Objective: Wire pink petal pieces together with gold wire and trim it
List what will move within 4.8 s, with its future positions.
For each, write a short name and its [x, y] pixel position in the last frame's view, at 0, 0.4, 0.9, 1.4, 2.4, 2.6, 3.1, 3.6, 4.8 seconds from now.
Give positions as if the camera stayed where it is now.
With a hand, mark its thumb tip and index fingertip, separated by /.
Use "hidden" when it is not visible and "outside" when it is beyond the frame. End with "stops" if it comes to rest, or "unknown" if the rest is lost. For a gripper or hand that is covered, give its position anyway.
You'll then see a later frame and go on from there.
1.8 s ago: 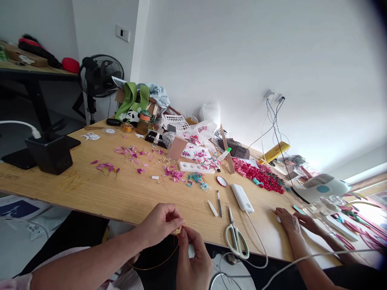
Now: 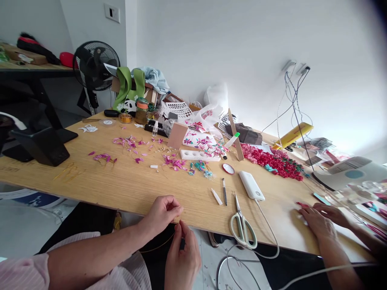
left hand: [185, 208]/[179, 214] [185, 209]/[180, 214] [184, 210]/[178, 215] [180, 209]/[178, 215] [169, 208]/[185, 201] [169, 210]/[186, 202] [175, 217]/[186, 208] [175, 220]/[183, 220] [182, 218]/[178, 221]
right hand: [179, 228]/[178, 223] [180, 226]/[174, 227] [179, 225]/[172, 232] [181, 226]/[174, 234] [180, 224]/[176, 234] stops

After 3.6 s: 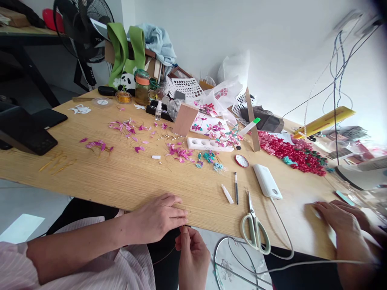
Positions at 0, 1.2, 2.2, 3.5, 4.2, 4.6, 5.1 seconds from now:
left hand: [179, 223]/[188, 223] [187, 221]/[183, 224] [186, 220]/[182, 224] [186, 214]/[188, 220] [181, 202]/[186, 212] [179, 205]/[185, 214] [179, 204]/[185, 213]

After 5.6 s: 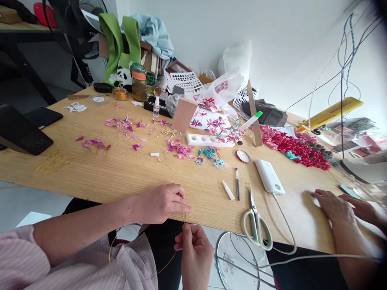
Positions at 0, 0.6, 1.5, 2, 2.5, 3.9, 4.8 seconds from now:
left hand: [177, 206]/[193, 213] [178, 214]/[193, 218] [176, 225]/[187, 220] [177, 223]/[186, 220] [177, 222]/[187, 220] [172, 212]/[195, 196] [171, 215]/[196, 205]

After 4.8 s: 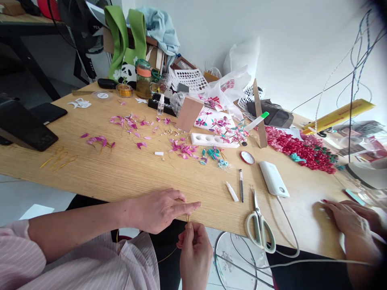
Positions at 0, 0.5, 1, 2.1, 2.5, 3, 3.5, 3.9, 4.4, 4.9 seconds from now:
thin gold wire: [188, 219] [190, 222] [181, 231] [170, 234] [169, 234] [167, 235] [169, 233] [167, 239] [167, 248] [167, 243]
left hand: [176, 215]/[202, 206] [178, 215]/[200, 202] [176, 238]/[183, 234] [166, 238]/[168, 241] [163, 236]/[166, 239] [162, 237]/[164, 241] [162, 237]/[163, 241] [164, 242]/[155, 252] [164, 234]/[161, 246] [163, 240]/[161, 244]
right hand: [190, 223]/[184, 232] [192, 226]/[186, 233] [189, 243]/[184, 253] [175, 250]/[168, 262] [174, 245]/[166, 252] [170, 247]/[165, 256] [169, 244]/[166, 254] [167, 244]/[164, 254] [171, 239]/[167, 249] [171, 250]/[167, 244]

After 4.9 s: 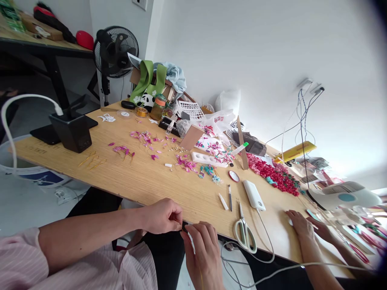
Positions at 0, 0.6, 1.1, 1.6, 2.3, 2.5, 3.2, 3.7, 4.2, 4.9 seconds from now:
thin gold wire: [183, 229] [183, 230] [184, 229] [184, 223] [181, 228] [182, 229] [179, 235] [176, 234] [176, 237] [177, 230]
left hand: [179, 228]/[177, 230] [183, 230]/[180, 231] [187, 231]/[181, 229] [181, 220]/[179, 225] [181, 227]/[178, 227] [180, 227]/[180, 229] [176, 227]/[175, 231] [173, 230]/[174, 234] [174, 235]/[173, 239] [186, 223]/[176, 229]
right hand: [186, 234]/[183, 228] [189, 235]/[183, 236] [190, 233]/[183, 238] [186, 223]/[181, 231] [187, 234]/[182, 229] [188, 233]/[183, 235] [189, 227]/[180, 227] [178, 235]/[174, 239] [175, 236]/[171, 251] [179, 233]/[173, 241]

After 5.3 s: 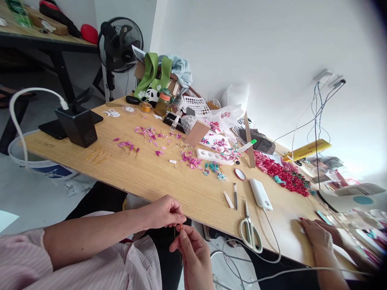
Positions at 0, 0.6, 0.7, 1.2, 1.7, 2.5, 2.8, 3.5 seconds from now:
left hand: [192, 221]/[180, 223] [190, 201]/[183, 222] [189, 201]/[182, 223] [186, 219]/[179, 221] [184, 217]/[178, 220] [185, 218]/[180, 220] [189, 217]/[181, 224] [187, 215]/[180, 219]

